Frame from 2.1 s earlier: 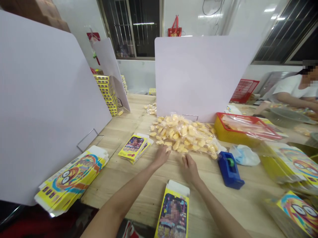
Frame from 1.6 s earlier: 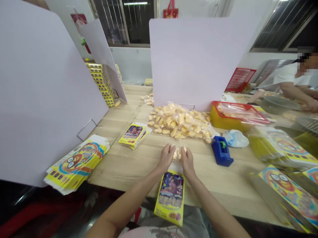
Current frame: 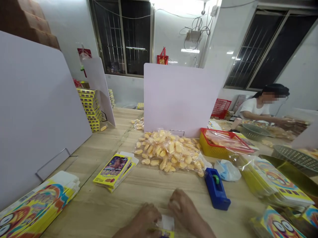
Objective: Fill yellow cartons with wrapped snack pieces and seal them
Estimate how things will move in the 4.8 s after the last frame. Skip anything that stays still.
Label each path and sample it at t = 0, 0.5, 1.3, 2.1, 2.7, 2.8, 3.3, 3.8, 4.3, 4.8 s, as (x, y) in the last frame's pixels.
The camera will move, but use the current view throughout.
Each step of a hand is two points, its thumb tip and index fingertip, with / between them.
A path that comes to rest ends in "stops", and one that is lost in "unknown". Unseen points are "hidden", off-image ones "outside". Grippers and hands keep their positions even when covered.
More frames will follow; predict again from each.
yellow printed carton: (166, 230) (160, 236) (160, 236) outside outside outside outside outside outside outside
wrapped yellow snack piece: hidden hidden (165, 198) (158, 228) hidden hidden hidden hidden hidden hidden
wrapped yellow snack piece: hidden (178, 145) (170, 196) (166, 229) hidden hidden hidden hidden hidden hidden
left hand: (158, 236)/(162, 225) (170, 164)/(166, 162) (167, 190)/(167, 193) (158, 222)/(160, 213) outside/(153, 223) outside/(153, 227) outside outside outside outside
right hand: (170, 203)/(169, 203) (176, 145)/(182, 146) (173, 186)/(175, 195) (171, 226)/(167, 218) outside/(175, 224) outside/(178, 229) outside outside outside outside

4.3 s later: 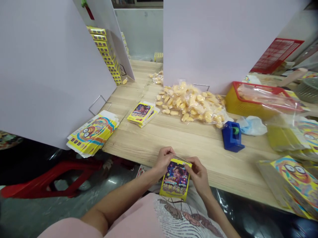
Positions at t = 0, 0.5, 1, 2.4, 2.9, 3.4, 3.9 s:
yellow printed carton: (176, 178) (174, 179) (175, 178) (176, 179) (181, 170) (179, 157) (177, 167)
strip of clear tape: hidden hidden hidden hidden hidden (240, 143) (210, 152)
left hand: (175, 156)/(174, 157) (172, 161)/(173, 159) (171, 158)/(170, 161) (177, 162)/(177, 160) (183, 161)/(181, 155) (184, 149)/(182, 143) (188, 156)/(188, 152)
right hand: (186, 165)/(186, 162) (184, 164)/(183, 164) (183, 159)/(185, 165) (194, 164)/(192, 159) (239, 137)/(237, 140) (243, 143)/(237, 145) (213, 153)/(213, 156)

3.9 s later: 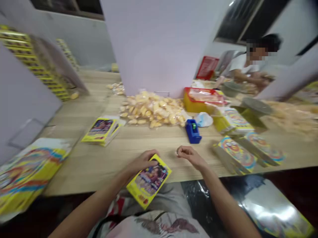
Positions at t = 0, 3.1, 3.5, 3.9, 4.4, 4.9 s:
yellow printed carton: (100, 129) hidden (105, 126) (120, 141) (146, 167) (151, 179)
right hand: (178, 154)/(180, 156) (194, 151)/(192, 150) (170, 164)/(167, 164) (163, 163)/(160, 163) (155, 158)/(157, 151) unknown

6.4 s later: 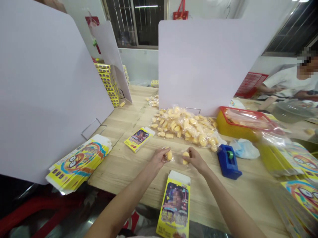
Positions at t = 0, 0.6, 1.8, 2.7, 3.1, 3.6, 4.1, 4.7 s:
yellow printed carton: (175, 206) (175, 206) (175, 199) (173, 209) stops
wrapped yellow snack piece: (169, 155) (176, 161) hidden hidden hidden hidden hidden hidden
wrapped yellow snack piece: (185, 157) (191, 166) hidden hidden hidden hidden hidden hidden
wrapped yellow snack piece: hidden hidden hidden hidden (179, 148) (179, 167) (174, 171) (170, 174)
wrapped yellow snack piece: hidden hidden hidden hidden (188, 145) (183, 164) (184, 170) (177, 173)
left hand: (173, 149)/(169, 152) (178, 159)/(177, 159) (176, 184)/(175, 182) (187, 123)/(186, 122) (178, 142)/(176, 143) (182, 158)/(180, 162) (175, 168)/(175, 166) (169, 171)/(173, 164)
right hand: (182, 156)/(183, 155) (196, 160)/(193, 164) (181, 181)/(181, 185) (190, 133)/(191, 129) (189, 138)/(191, 144) (185, 155)/(188, 160) (187, 166)/(192, 168) (180, 167)/(184, 169)

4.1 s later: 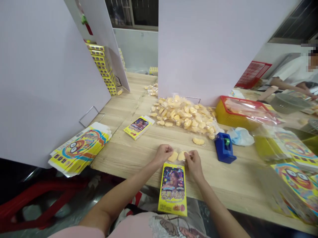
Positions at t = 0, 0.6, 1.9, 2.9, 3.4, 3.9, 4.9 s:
yellow printed carton: (173, 188) (173, 188) (171, 192) (173, 198) (172, 200) (175, 199) (181, 187)
wrapped yellow snack piece: (182, 156) (176, 159) hidden hidden hidden hidden hidden
left hand: (173, 154)/(173, 152) (167, 157)/(172, 151) (171, 173)/(171, 163) (169, 181)/(170, 177) (171, 181)/(171, 179) (175, 173)/(174, 176) (177, 169)/(177, 163)
right hand: (186, 152)/(189, 154) (179, 154)/(182, 155) (173, 176)/(171, 161) (183, 184)/(184, 175) (186, 182)/(183, 181) (186, 176)/(187, 180) (239, 151)/(237, 152)

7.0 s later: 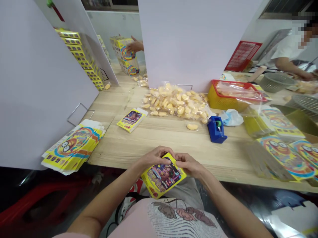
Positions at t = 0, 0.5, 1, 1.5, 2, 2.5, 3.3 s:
yellow printed carton: (163, 175) (169, 160) hidden hidden hidden hidden hidden
yellow printed carton: (132, 119) (132, 119) (147, 135) (165, 153) (168, 155) stops
wrapped yellow snack piece: (192, 126) (192, 126) (192, 126) (192, 126) (188, 128) (188, 119) (177, 136)
wrapped yellow snack piece: hidden hidden hidden hidden hidden (171, 114) (163, 136)
left hand: (171, 164)/(175, 160) (160, 140)/(160, 132) unknown
right hand: (175, 164)/(177, 164) (177, 158)/(175, 158) outside (270, 139)/(268, 141) (189, 128)/(188, 126) (184, 121)/(188, 122) (178, 129)/(178, 134)

